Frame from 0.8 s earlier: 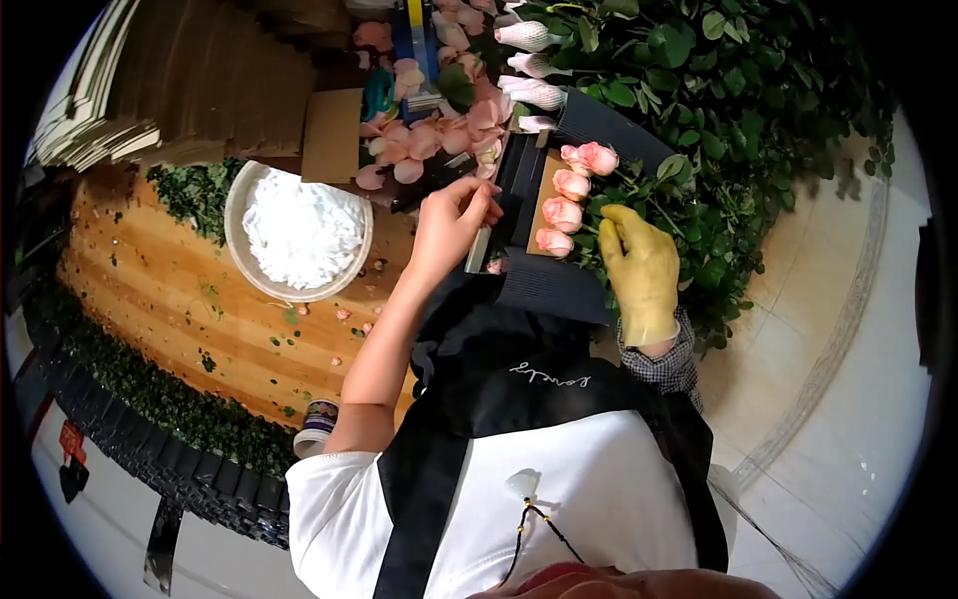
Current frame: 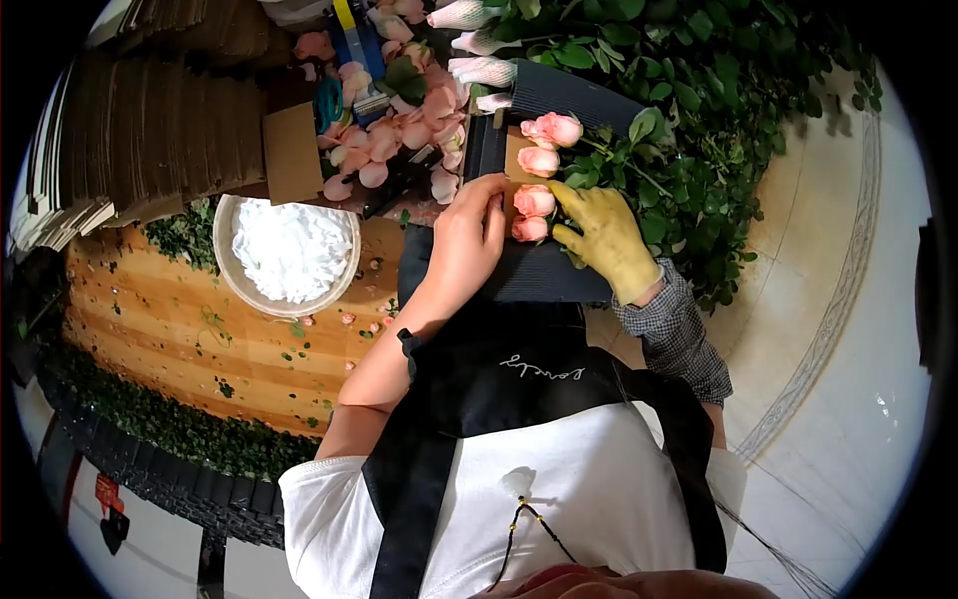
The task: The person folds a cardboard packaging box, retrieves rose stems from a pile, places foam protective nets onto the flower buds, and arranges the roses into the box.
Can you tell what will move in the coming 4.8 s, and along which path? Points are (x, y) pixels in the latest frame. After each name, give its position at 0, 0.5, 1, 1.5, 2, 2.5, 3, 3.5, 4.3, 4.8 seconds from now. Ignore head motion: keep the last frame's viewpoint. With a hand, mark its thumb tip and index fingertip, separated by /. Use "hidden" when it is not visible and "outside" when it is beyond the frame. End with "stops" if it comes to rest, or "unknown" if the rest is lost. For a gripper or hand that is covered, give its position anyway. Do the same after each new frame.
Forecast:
pink rose with leafy stem: (537, 160) (537, 160) (537, 174) (534, 174) (576, 182) (575, 181) (578, 184) stops
left hand: (494, 201)/(501, 181) (531, 205)/(522, 173) (509, 208)/(503, 187) (549, 224)/(541, 195) (522, 187)/(522, 161) (560, 199)/(559, 179) (559, 217)/(575, 195) (570, 207)/(573, 172) (565, 209)/(562, 191) (564, 223)/(581, 203)
right hand: (555, 227)/(554, 182) (556, 236)/(556, 189) (560, 204)/(553, 162) (566, 185)/(558, 163) (568, 193)/(569, 181) (580, 201)/(577, 177) stops

